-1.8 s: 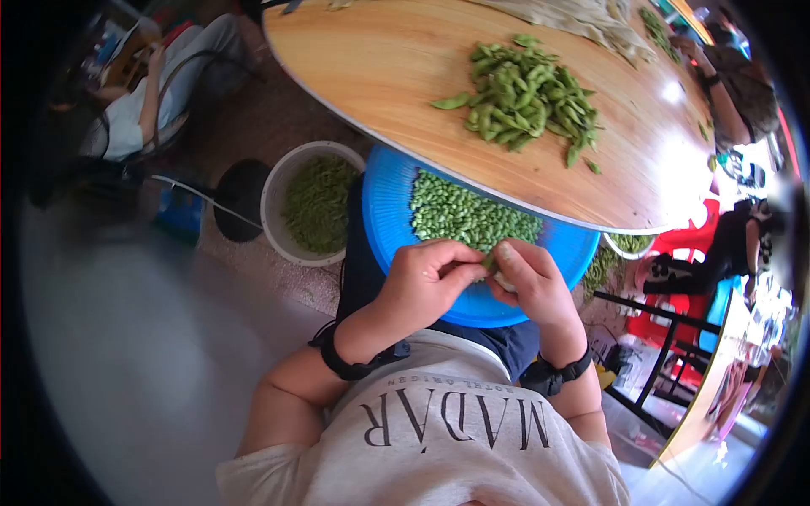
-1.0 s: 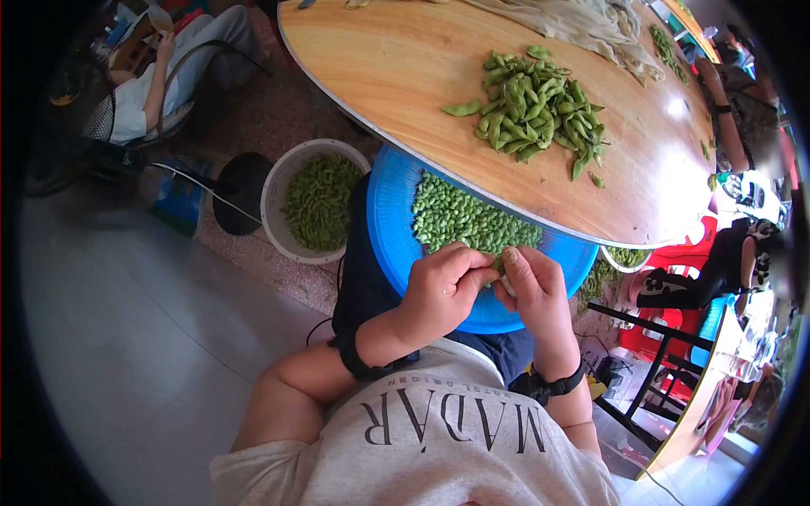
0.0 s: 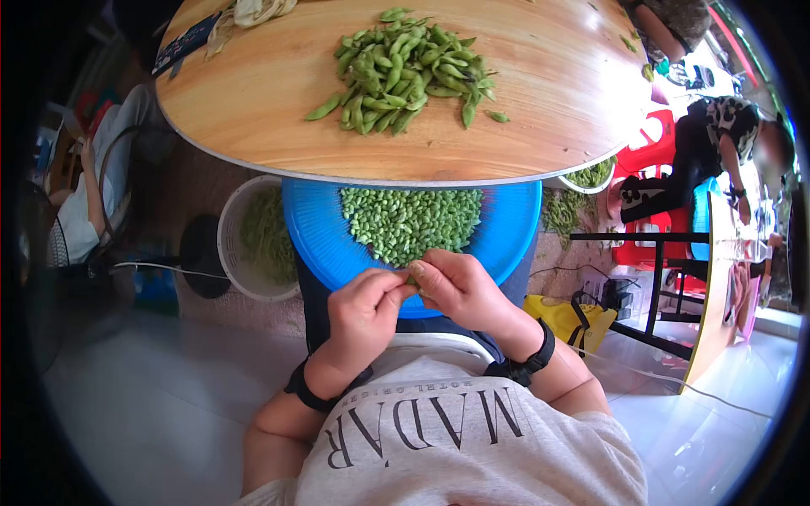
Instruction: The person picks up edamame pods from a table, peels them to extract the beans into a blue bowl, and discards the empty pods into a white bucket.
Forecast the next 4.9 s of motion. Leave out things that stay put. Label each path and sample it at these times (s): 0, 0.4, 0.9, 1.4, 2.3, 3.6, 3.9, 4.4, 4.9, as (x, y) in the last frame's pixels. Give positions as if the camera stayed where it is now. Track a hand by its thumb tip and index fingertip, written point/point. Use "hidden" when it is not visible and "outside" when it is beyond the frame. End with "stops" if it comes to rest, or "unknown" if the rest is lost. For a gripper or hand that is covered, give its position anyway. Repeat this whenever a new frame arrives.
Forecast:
green edamame pod: (410, 278) (416, 262) hidden hidden hidden hidden hidden hidden hidden
green edamame pod: hidden hidden hidden (467, 71) (426, 235) (412, 258) (413, 263) (413, 256) (413, 265)
left hand: (406, 285)/(405, 274) (404, 258)/(410, 264) (256, 244)/(241, 219) (318, 197)/(320, 179) (424, 256)/(413, 243) (407, 243)/(412, 255) (407, 264)/(414, 263) (403, 263)/(406, 264) (407, 266)/(408, 269)
right hand: (414, 268)/(421, 290) (411, 274)/(435, 262) (470, 132)/(475, 123) (493, 79)/(490, 70) (445, 213)/(430, 249) (421, 258)/(425, 243) (425, 266)/(421, 249) (431, 251)/(425, 234) (419, 259)/(418, 252)

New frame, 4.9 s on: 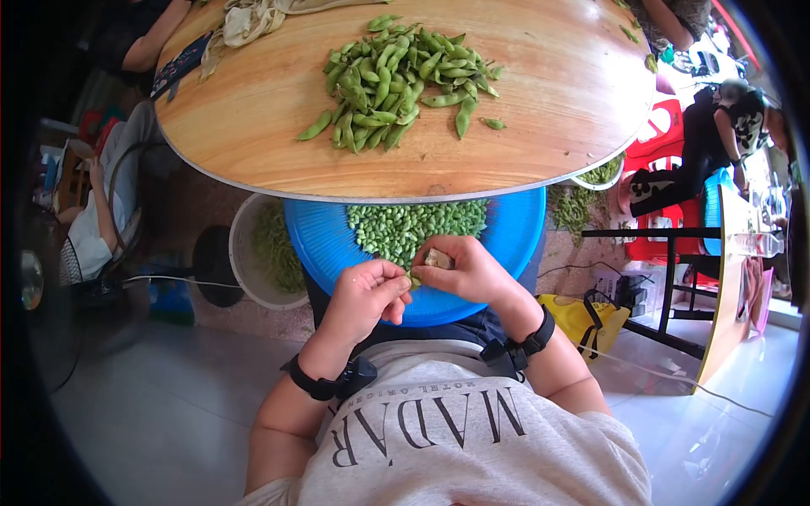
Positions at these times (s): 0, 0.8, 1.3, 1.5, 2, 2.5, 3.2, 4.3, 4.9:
green edamame pod: hidden hidden hidden (425, 97) (419, 165) (411, 230) (416, 245) (420, 259) (409, 269)
left hand: (406, 279)/(408, 282) (393, 278)/(395, 275) (256, 271)/(241, 244) (282, 262)/(278, 244) (415, 198)/(404, 151) (409, 248)/(408, 216) (414, 263)/(408, 237) (410, 258)/(423, 258) (414, 260)/(415, 263)
right hand: (418, 273)/(418, 265) (425, 272)/(416, 262) (454, 161)/(462, 155) (441, 105)/(449, 100) (458, 150)/(446, 153) (442, 214)/(419, 246) (431, 227)/(428, 257) (432, 258)/(428, 247) (420, 271)/(431, 255)

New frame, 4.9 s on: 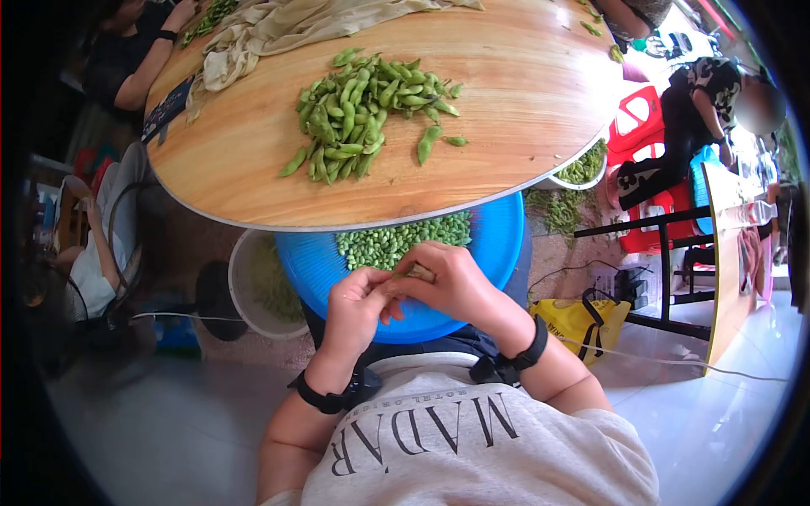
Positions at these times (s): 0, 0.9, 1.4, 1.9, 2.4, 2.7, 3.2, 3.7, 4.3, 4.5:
green edamame pod: (390, 287) (402, 305) (388, 290) (310, 273) hidden hidden hidden hidden hidden hidden
green edamame pod: hidden hidden hidden hidden (410, 118) (421, 141) (417, 181) (411, 241) (399, 263) (397, 260)
left hand: (394, 278)/(396, 281) (402, 314)/(406, 314) (389, 283)/(397, 288) (310, 289)/(309, 284) (345, 245)/(357, 230) (403, 194)/(418, 188) (416, 204)/(420, 193) (410, 262)/(410, 249) (396, 276)/(393, 265) (391, 268)/(396, 265)
right hand: (399, 288)/(408, 272) (405, 300)/(412, 292) (392, 295)/(404, 275) (423, 266)/(415, 244) (433, 129)/(436, 122) (449, 141)/(458, 141) (434, 223)/(436, 210) (441, 219)/(425, 255) (406, 246)/(414, 273) (400, 253)/(413, 274)

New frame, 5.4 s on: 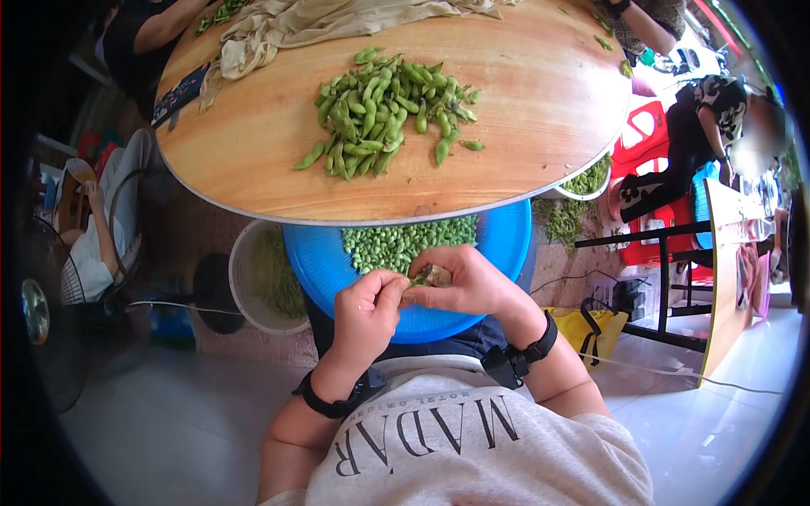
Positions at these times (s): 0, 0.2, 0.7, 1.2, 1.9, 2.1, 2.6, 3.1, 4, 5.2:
green edamame pod: (416, 280) (388, 284) hidden hidden hidden hidden hidden hidden hidden hidden
green edamame pod: hidden hidden (423, 120) (438, 248) (418, 281) (417, 282) (413, 275) (409, 273) (409, 266) (401, 281)
left hand: (403, 280)/(406, 285) (372, 282)/(372, 279) (289, 266)/(284, 247) (422, 264)/(436, 232) (413, 290)/(415, 279) (412, 289)/(410, 279) (414, 286)/(408, 282) (409, 283)/(402, 279) (408, 277)/(400, 272) (391, 272)/(402, 274)
right hand: (413, 296)/(418, 276) (428, 288)/(429, 271) (424, 129)/(443, 129) (446, 261)/(445, 247) (425, 255)/(417, 289) (417, 261)/(414, 288) (414, 260)/(420, 285) (410, 258)/(418, 281) (414, 253)/(416, 275) (402, 277)/(408, 267)

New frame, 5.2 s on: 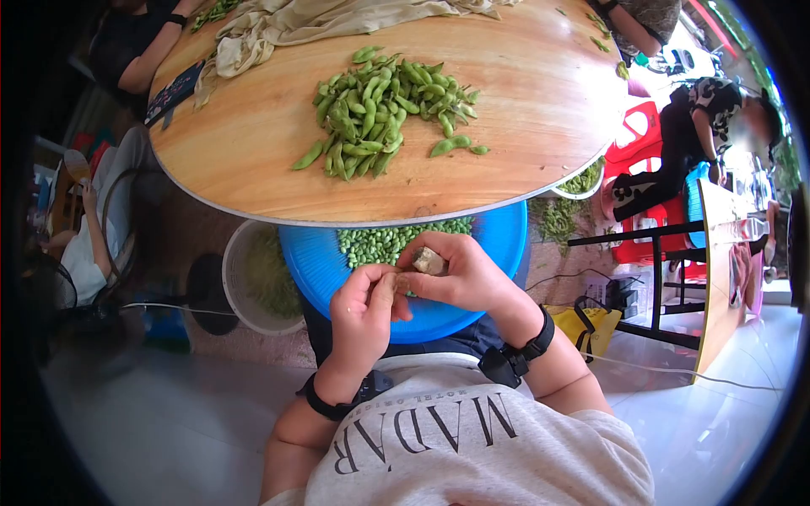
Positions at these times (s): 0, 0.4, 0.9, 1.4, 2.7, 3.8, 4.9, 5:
green edamame pod: (401, 282) (349, 271) hidden hidden hidden hidden hidden hidden
green edamame pod: (447, 145) (447, 145) (432, 202) (415, 264) (411, 286) (400, 272) hidden hidden
green edamame pod: hidden hidden hidden hidden hidden hidden (425, 146) (407, 192)
left hand: (391, 274)/(401, 275) (335, 280)/(339, 272) (375, 242)/(378, 222) (412, 286)/(410, 264) (405, 304)/(404, 281) (396, 277)/(405, 280) (305, 259)/(315, 251) (359, 230)/(371, 225)
right hand: (403, 278)/(408, 269) (425, 267)/(423, 256) (457, 195)/(449, 178) (444, 238)/(427, 275) (420, 270)/(418, 296) (428, 278)/(434, 259) (450, 155)/(451, 142) (437, 196)/(436, 181)

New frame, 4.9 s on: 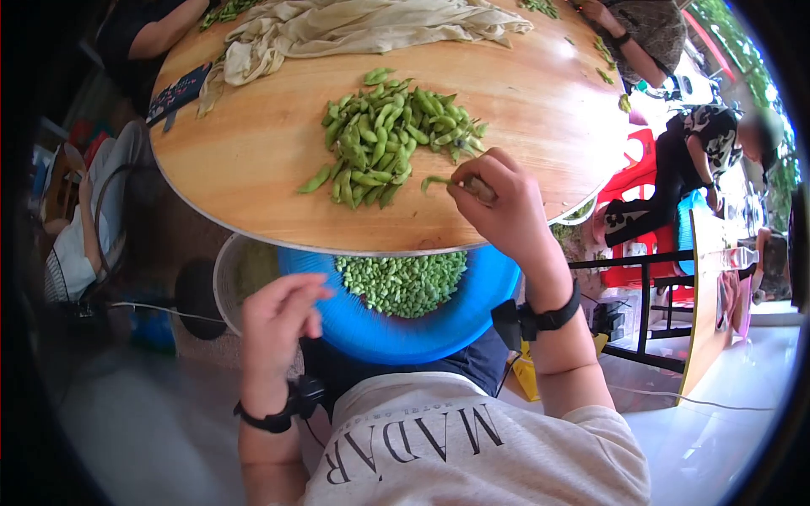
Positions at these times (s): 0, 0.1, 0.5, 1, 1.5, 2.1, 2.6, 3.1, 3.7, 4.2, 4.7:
green edamame pod: (435, 181) (417, 228) (422, 294) (425, 310) (421, 305) (421, 311) (423, 312) (416, 314) (409, 279) (418, 295) (420, 312)
left hand: (311, 286)/(320, 277) (368, 264)/(379, 258) (416, 306)/(416, 292) (423, 323)/(420, 308) (418, 321)/(416, 309) (421, 323)/(414, 316) (424, 326)/(417, 317) (413, 310)/(416, 312) (394, 275)/(405, 286) (411, 307)/(410, 300) (413, 309)/(411, 309)
right hand: (459, 192)/(462, 180) (446, 234)/(447, 220) (454, 266)/(435, 294) (445, 294)/(434, 320) (434, 296)/(430, 319) (434, 300)/(427, 322) (438, 306)/(433, 323) (423, 306)/(424, 318) (407, 293)/(416, 300) (426, 298)/(425, 295) (424, 306)/(424, 304)

